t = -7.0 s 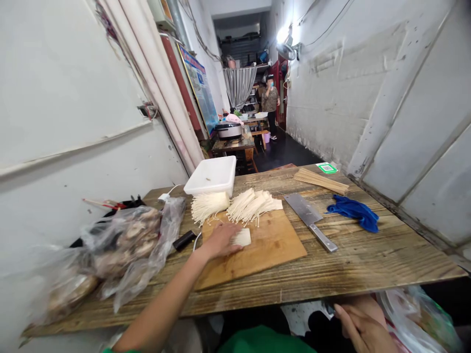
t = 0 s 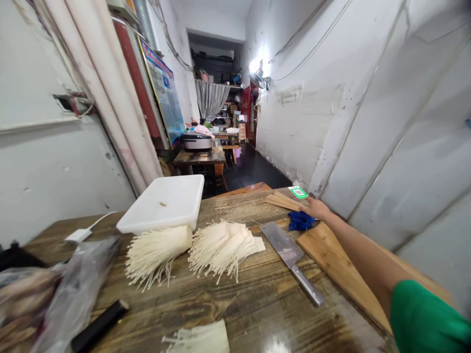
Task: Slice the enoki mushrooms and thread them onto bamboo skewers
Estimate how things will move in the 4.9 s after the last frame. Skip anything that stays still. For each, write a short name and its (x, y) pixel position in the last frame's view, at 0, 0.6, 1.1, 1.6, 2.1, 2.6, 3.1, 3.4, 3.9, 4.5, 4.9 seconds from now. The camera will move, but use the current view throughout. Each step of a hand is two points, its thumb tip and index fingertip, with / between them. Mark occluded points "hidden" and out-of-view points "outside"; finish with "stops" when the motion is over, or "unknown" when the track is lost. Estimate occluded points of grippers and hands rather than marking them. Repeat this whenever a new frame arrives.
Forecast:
bundle of bamboo skewers: (287, 203) (271, 204) (247, 213) (257, 219) stops
single bamboo skewer: hidden hidden hidden hidden hidden (232, 195) (276, 304) (275, 304) (275, 304) (276, 304) (286, 305)
flat enoki mushroom slice: (211, 240) (211, 240) (211, 240) (211, 240) (211, 240) (211, 240) (211, 240) (211, 240) (216, 245) (212, 240) (191, 228)
right hand: (301, 208)/(306, 200) (283, 211)/(282, 206) (264, 219)/(259, 210) (266, 219)/(266, 220) (265, 218)/(264, 216) (248, 212)/(247, 211) (290, 333)/(284, 327) (292, 337)/(284, 328) unknown

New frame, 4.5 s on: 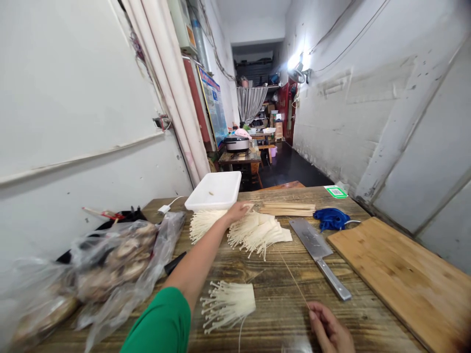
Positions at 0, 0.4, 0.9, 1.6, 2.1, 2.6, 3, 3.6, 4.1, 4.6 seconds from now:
single bamboo skewer: (297, 284) (304, 283) (291, 282) (291, 293) (293, 295) (294, 297) (295, 297) (299, 298) (299, 304) (301, 308)
flat enoki mushroom slice: (245, 223) (230, 209) (231, 291) (227, 297) (229, 295) (230, 295) (231, 297) (235, 295) (242, 301) (245, 302)
left hand: (252, 207)/(253, 205) (226, 194)/(233, 193) (229, 268)/(239, 263) (225, 278)/(236, 270) (228, 277)/(237, 269) (229, 279)/(238, 270) (231, 280)/(240, 272) (236, 284)/(243, 276) (248, 295)/(255, 287) (252, 303)/(260, 293)
right hand: (311, 316)/(304, 305) (316, 301)/(310, 291) (307, 292)/(294, 282) (312, 306)/(289, 289) (313, 307)/(291, 292) (318, 310)/(294, 293) (318, 312)/(293, 293) (319, 309)/(296, 294) (315, 314)/(291, 300) (315, 318)/(292, 304)

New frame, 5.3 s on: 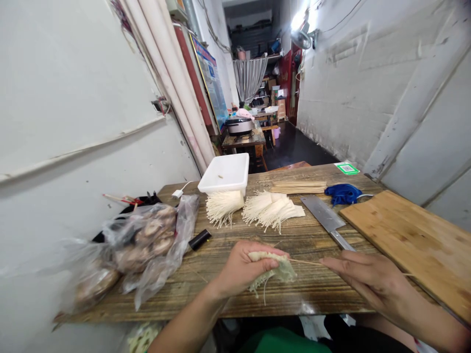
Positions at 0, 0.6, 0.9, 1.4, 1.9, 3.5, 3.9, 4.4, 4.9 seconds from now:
single bamboo skewer: (327, 265) (327, 264) (326, 265) (324, 264) (324, 263) (329, 291) (328, 292) (327, 290) (325, 287)
flat enoki mushroom slice: (274, 265) (276, 264) (277, 264) (278, 265) (280, 266) (289, 298) (293, 297) (295, 298) (292, 301)
left hand: (283, 264)/(288, 256) (285, 265)/(289, 257) (286, 265)/(290, 257) (288, 267)/(293, 257) (290, 268)/(295, 259) (282, 306)/(295, 288) (285, 303)/(296, 284) (287, 299)/(297, 287) (290, 301)/(299, 292)
right hand: (342, 272)/(318, 261) (340, 270)/(316, 262) (339, 271)/(315, 264) (335, 269)/(312, 262) (330, 268)/(307, 262) (342, 298)/(314, 288) (347, 303)/(321, 289) (351, 296)/(316, 283) unknown

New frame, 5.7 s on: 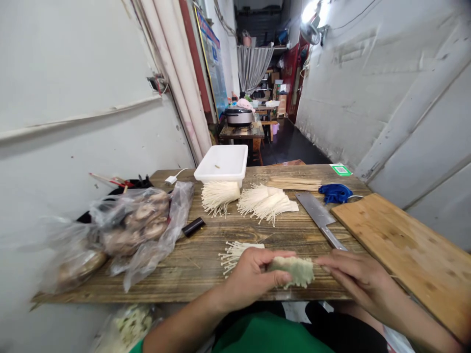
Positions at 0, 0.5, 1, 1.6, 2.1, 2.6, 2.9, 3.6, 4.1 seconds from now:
single bamboo skewer: (321, 264) (326, 270) (322, 276) (325, 275) (322, 252) (321, 247) (319, 249) (308, 241) (313, 239)
flat enoki mushroom slice: (292, 270) (297, 274) (292, 256) (293, 267) (290, 259) (291, 250) (291, 251) (292, 244) (293, 241)
left hand: (293, 278)/(297, 258) (287, 266)/(292, 261) (278, 257)/(285, 254) (276, 257)/(280, 257) (292, 251)/(291, 244) (298, 243)/(293, 238) (303, 245)/(298, 238) (300, 242)/(298, 248) (290, 231)/(294, 222)
right hand: (332, 270)/(313, 263) (336, 276)/(319, 266) (333, 291)/(317, 274) (330, 283)/(318, 270) (321, 254)/(310, 253) (317, 245)/(310, 250) (316, 247)/(310, 253) (307, 243)/(299, 245) (312, 238)/(303, 239)

